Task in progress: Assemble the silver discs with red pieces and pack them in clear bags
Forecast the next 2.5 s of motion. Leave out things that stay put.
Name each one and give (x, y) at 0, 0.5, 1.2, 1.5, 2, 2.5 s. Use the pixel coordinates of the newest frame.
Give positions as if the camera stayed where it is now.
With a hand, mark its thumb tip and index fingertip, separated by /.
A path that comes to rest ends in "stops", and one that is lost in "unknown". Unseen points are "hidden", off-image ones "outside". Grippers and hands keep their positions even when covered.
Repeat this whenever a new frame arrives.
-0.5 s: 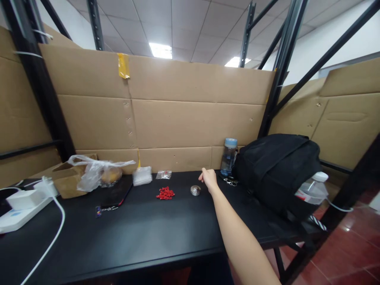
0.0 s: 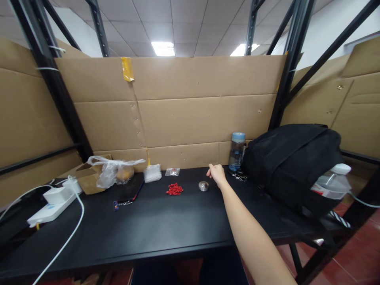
silver disc: (203, 185) (203, 185) (201, 185) (201, 184) (193, 174) (192, 175)
right hand: (210, 165)/(207, 175) (203, 171)/(202, 177) (205, 192)/(201, 183) (203, 190)/(201, 182) (194, 181)/(193, 172) (193, 181)/(193, 172)

